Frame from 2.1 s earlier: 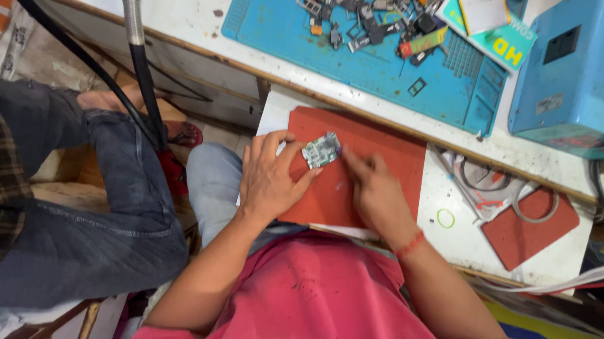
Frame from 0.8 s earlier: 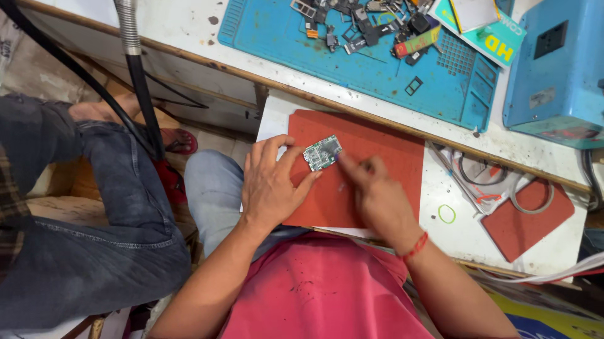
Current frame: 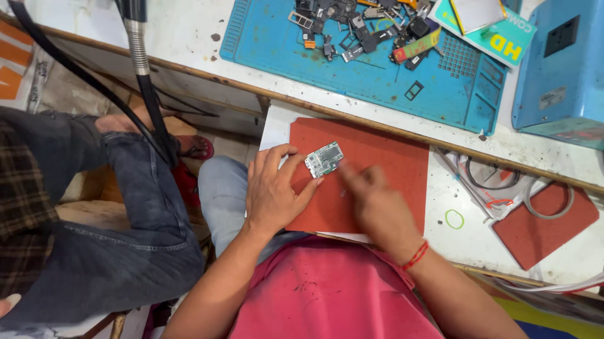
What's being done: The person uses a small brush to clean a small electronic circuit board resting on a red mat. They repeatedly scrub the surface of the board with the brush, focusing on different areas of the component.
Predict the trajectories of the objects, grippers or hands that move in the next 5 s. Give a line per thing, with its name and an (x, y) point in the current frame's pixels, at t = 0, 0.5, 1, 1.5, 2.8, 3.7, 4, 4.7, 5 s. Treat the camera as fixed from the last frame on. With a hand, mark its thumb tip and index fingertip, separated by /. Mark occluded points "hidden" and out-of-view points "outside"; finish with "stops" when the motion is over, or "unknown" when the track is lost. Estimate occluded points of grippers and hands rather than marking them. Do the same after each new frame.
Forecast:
purple toothbrush: (340, 168) (344, 155) (344, 160) (342, 178) (337, 164) (335, 168) (341, 158) (334, 165) (339, 153)
right hand: (362, 192)/(342, 163) (365, 182)/(349, 151) (364, 185)/(348, 155) (359, 200)/(347, 175) (364, 191)/(342, 161) (361, 188)/(338, 163) (370, 185)/(349, 156) (359, 187)/(339, 162) (362, 181)/(346, 151)

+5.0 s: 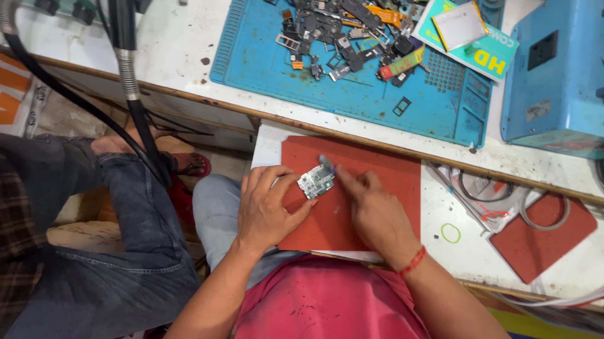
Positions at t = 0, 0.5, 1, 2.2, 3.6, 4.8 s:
purple toothbrush: (333, 169) (333, 170) (331, 168) (341, 165) (340, 213) (312, 184)
small green circuit board: (316, 181) (316, 178) (320, 180) (322, 176) (321, 151) (320, 161)
left hand: (311, 201)/(299, 176) (312, 199)/(296, 169) (315, 201)/(297, 170) (317, 198)/(302, 174) (329, 239)/(333, 209) (308, 222)/(304, 192)
right hand: (357, 197)/(340, 166) (361, 198)/(339, 168) (356, 192)/(338, 168) (370, 187)/(350, 162) (362, 192)/(351, 187) (339, 160)/(332, 142)

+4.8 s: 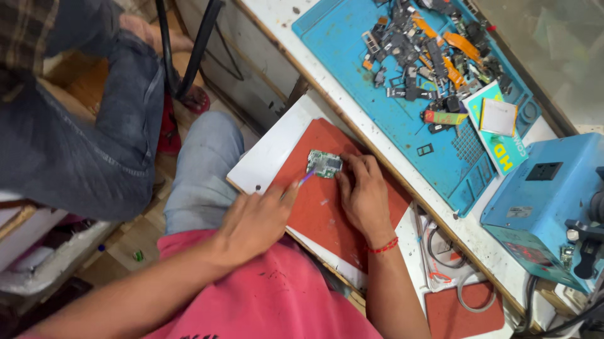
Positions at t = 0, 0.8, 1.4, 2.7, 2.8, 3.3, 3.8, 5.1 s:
purple toothbrush: (305, 178) (320, 169) (307, 179) (294, 170) (296, 171) (299, 179) (297, 186) (291, 167)
left hand: (279, 206)/(293, 180) (296, 196)/(300, 182) (277, 200)/(292, 176) (271, 194)/(286, 174) (274, 189)/(285, 169) (272, 196)/(287, 175) (268, 203)/(285, 180) (274, 196)/(284, 175)
right hand: (340, 174)/(345, 156) (334, 180)/(342, 165) (333, 181)/(340, 163) (327, 176)/(333, 158) (328, 177)/(333, 158) stops

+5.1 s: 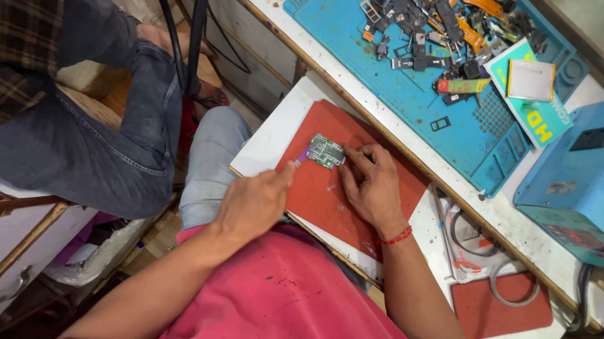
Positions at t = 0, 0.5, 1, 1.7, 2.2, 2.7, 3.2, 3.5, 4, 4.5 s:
purple toothbrush: (300, 159) (309, 176) (308, 175) (307, 171) (304, 166) (301, 170) (309, 169) (308, 169) (303, 163) (310, 184)
left hand: (285, 189)/(294, 168) (285, 194)/(297, 170) (282, 192)/(297, 172) (284, 190)/(296, 171) (279, 188)/(291, 167) (274, 187)/(287, 162) (282, 189)/(295, 166) (281, 191)/(296, 169) (282, 188)/(294, 168) (283, 209)/(297, 180)

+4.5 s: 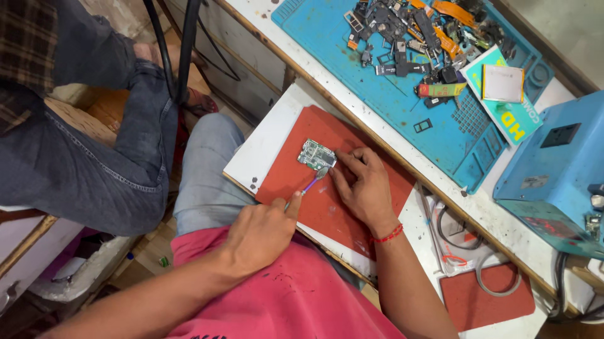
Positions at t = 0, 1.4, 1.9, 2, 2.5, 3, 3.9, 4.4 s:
purple toothbrush: (308, 186) (296, 151) (309, 178) (296, 166) (298, 167) (296, 173) (301, 176) (298, 179)
left hand: (282, 213)/(295, 184) (272, 188)/(280, 161) (278, 202)/(291, 174) (271, 199)/(286, 172) (276, 195)/(286, 175) (273, 201)/(286, 176) (271, 198)/(284, 172) (269, 202)/(285, 178)
right hand: (333, 170)/(338, 151) (329, 170)/(335, 150) (329, 169)/(336, 150) (328, 171)/(335, 152) (341, 167)/(351, 165) (345, 156)/(352, 155) (329, 169)/(332, 150) (329, 170)/(331, 151)

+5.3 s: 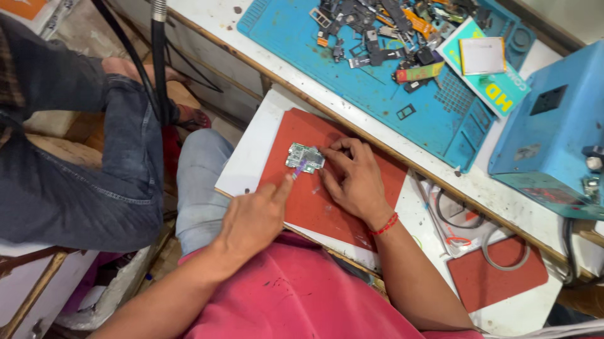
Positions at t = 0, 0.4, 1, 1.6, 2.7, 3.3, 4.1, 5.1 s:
purple toothbrush: (297, 171) (297, 184) (294, 183) (298, 173) (275, 163) (288, 185) (282, 166) (276, 181)
left hand: (276, 200)/(286, 174) (273, 216)/(286, 184) (273, 210)/(283, 180) (275, 201)/(286, 174) (259, 198)/(269, 175) (266, 207)/(277, 184) (262, 202)/(270, 173) (259, 216)/(264, 189)

